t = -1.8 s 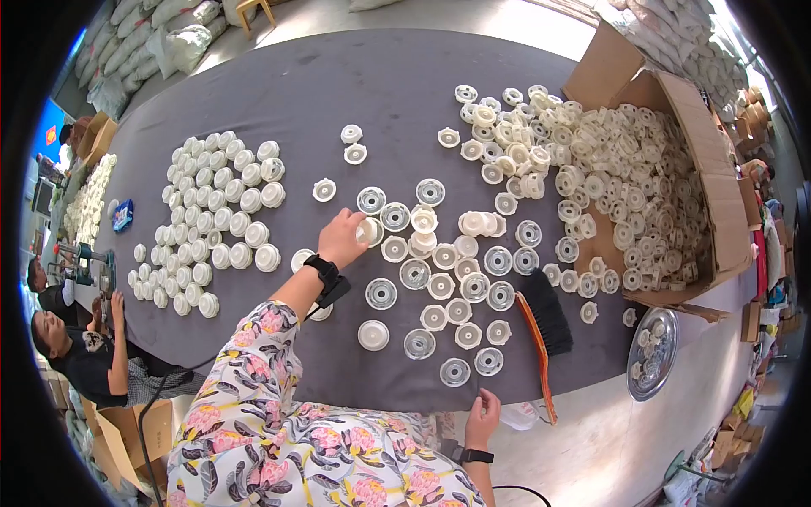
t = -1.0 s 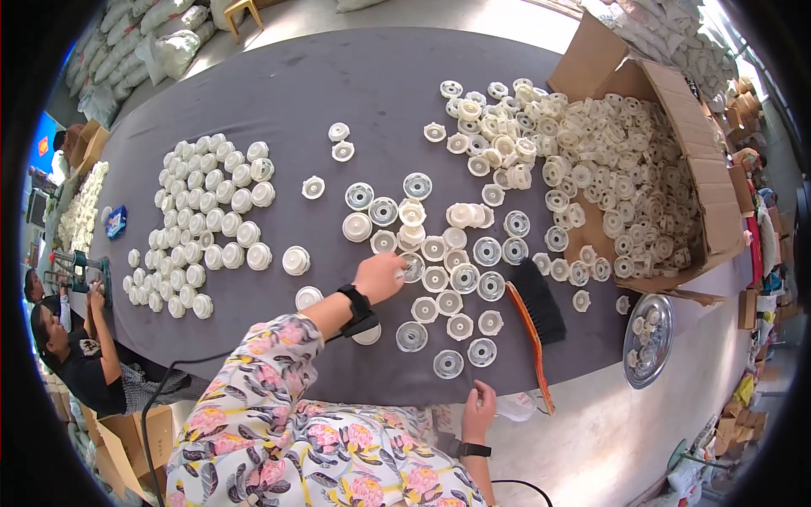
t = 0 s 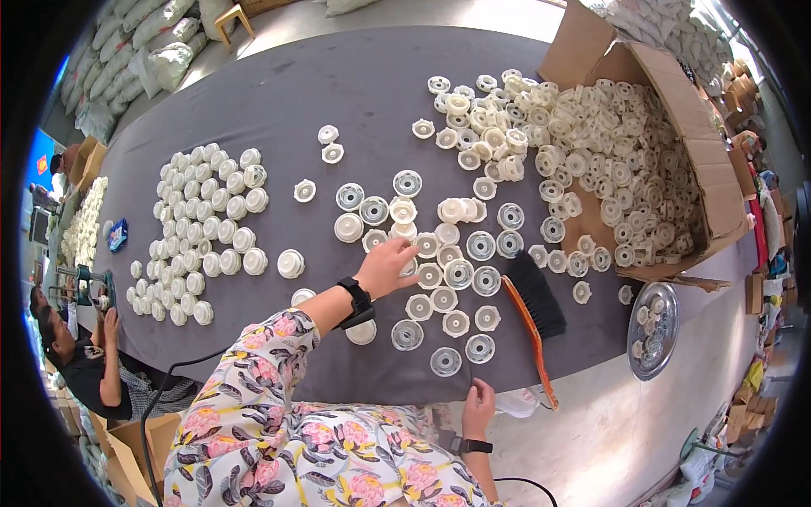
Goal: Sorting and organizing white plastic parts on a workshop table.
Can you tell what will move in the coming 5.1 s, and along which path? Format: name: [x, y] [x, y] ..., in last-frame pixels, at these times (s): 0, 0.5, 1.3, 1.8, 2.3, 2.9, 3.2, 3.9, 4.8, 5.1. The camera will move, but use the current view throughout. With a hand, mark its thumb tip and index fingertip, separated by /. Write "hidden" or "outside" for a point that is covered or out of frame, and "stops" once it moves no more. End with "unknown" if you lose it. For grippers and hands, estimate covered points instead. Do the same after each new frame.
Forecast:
white plastic cap: [332, 153] [332, 153] [332, 153] [335, 154] [357, 170] [374, 209] stops
white plastic cap: [304, 190] [304, 190] [304, 190] [304, 190] [304, 190] [304, 190] [304, 190] [391, 160] [411, 181] [407, 183]
left hand: [417, 278]/[419, 249] [400, 285]/[411, 259] [397, 286]/[403, 269] [338, 168]/[333, 140] [368, 175]/[358, 166] [375, 221]/[374, 203] [351, 211]/[354, 197] [403, 172]/[395, 153] [408, 195]/[411, 179] [399, 195]/[401, 183]
right hand: [473, 388]/[475, 381] [474, 386]/[475, 379] [514, 364]/[495, 372] stops

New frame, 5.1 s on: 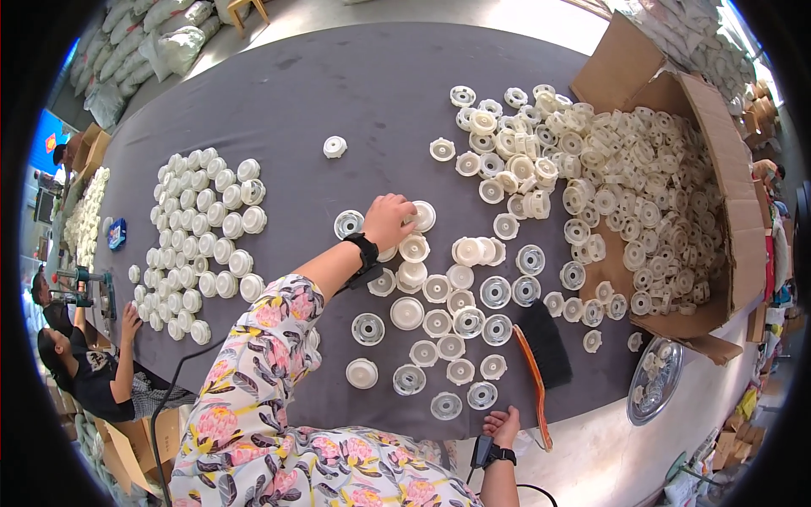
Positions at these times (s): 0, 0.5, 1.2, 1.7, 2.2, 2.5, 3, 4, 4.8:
white plastic cap: [335, 147] [337, 147] [452, 309] [567, 427] hidden hidden hidden hidden hidden
white plastic cap: [506, 226] [506, 226] [506, 226] [506, 226] [506, 226] [503, 225] [490, 225] [473, 320] [465, 321]
left hand: [411, 225]/[414, 212] [352, 169]/[340, 128] [449, 321]/[449, 295] [488, 421]/[499, 404] [492, 320]/[493, 309] [497, 243]/[498, 219] [495, 236]/[486, 215] [468, 332]/[475, 307] [465, 259]/[466, 231]
right hand: [513, 406]/[492, 414] [513, 409]/[493, 419] [509, 401]/[487, 407] [588, 415]/[578, 405] [542, 407]/[529, 413] [514, 404]/[500, 415] [518, 403]/[501, 419] stops

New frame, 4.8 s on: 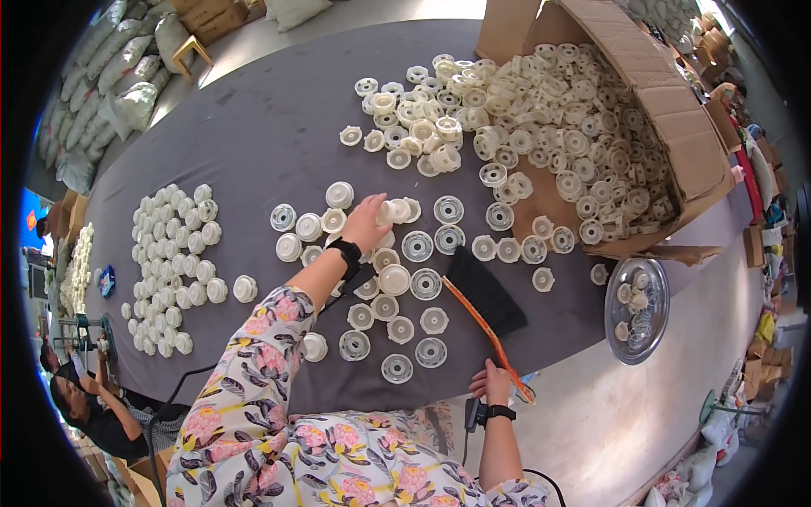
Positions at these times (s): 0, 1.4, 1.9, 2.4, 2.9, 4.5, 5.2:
orange-handled black brush: [482, 304] [482, 304] [482, 304] [494, 298] hidden [213, 144] [209, 222]
white plastic cap: [384, 212] [416, 248] stops
round white plastic assembly: hidden hidden hidden [266, 324] [266, 324] [223, 340] [200, 324]
left hand: [390, 225]/[385, 200] [422, 295]/[432, 271] [418, 299]/[431, 273] [259, 349]/[228, 337] [202, 353]/[170, 352] [187, 354]/[169, 336] [189, 332]/[174, 308]
right hand: [490, 359]/[475, 379] [489, 358]/[473, 379] [489, 357]/[474, 378] [511, 369]/[527, 356] unknown

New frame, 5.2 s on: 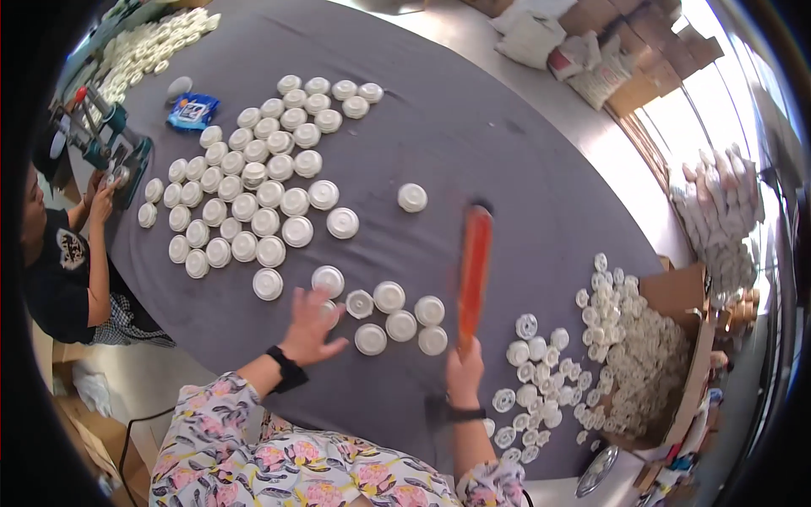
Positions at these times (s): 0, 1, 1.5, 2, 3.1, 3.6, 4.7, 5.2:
orange-handled black brush: [474, 273] [555, 431] [570, 456] [565, 447] stops
white plastic cap: hidden hidden hidden [582, 330] [469, 361] [494, 383] [499, 396] [499, 396]
white plastic cap: hidden hidden hidden hidden [514, 420] [514, 420] [511, 411] [496, 432]
round white plastic assembly: [432, 340] [405, 382] [390, 360] stops
left hand: [342, 343]/[344, 306] [396, 393]/[419, 368] [542, 371]/[549, 360] [566, 345]/[574, 337] [471, 361]/[466, 347] [492, 395]/[496, 375] [513, 414]/[520, 401] [496, 440]/[502, 427]
right hand: [455, 349]/[464, 336] [503, 465]/[508, 462] [524, 476]/[531, 474] [518, 473]/[523, 472] [524, 471]/[528, 471] stops

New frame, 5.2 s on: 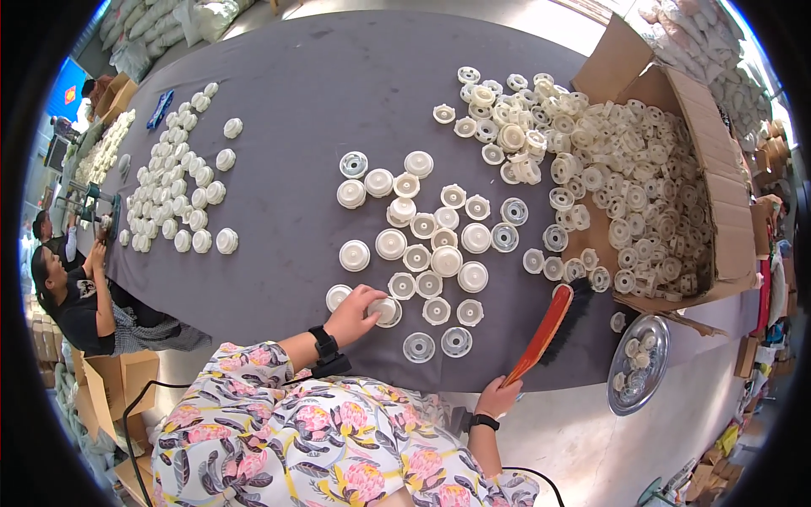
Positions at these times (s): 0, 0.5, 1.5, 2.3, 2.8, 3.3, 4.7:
white plastic cap: [402, 286] [402, 286] [407, 339] [418, 349] stops
white plastic cap: [428, 284] [428, 284] [428, 284] [428, 284] [428, 284] [430, 283] [455, 343]
left hand: [379, 317]/[384, 299] [369, 328]/[383, 311] [395, 354]/[397, 346] [406, 361]/[421, 342] [408, 355]/[425, 340] [420, 299]/[428, 290] [450, 335]/[460, 317]

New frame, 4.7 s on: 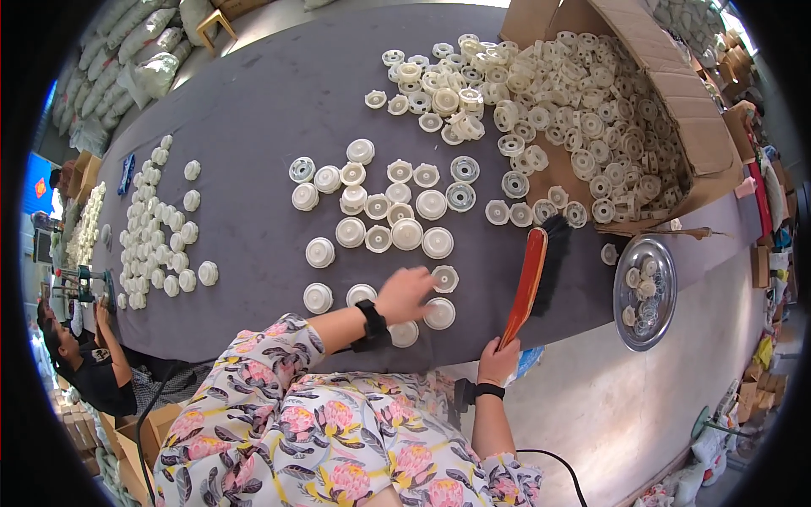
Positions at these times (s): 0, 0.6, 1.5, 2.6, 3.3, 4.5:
white plastic cap: hidden hidden hidden [417, 155] [466, 169] [463, 170]
left hand: [431, 307]/[436, 286] [432, 281]/[430, 250] [361, 216]/[365, 191] [427, 160]/[416, 152] [466, 178]/[468, 162] [453, 180]/[446, 165]

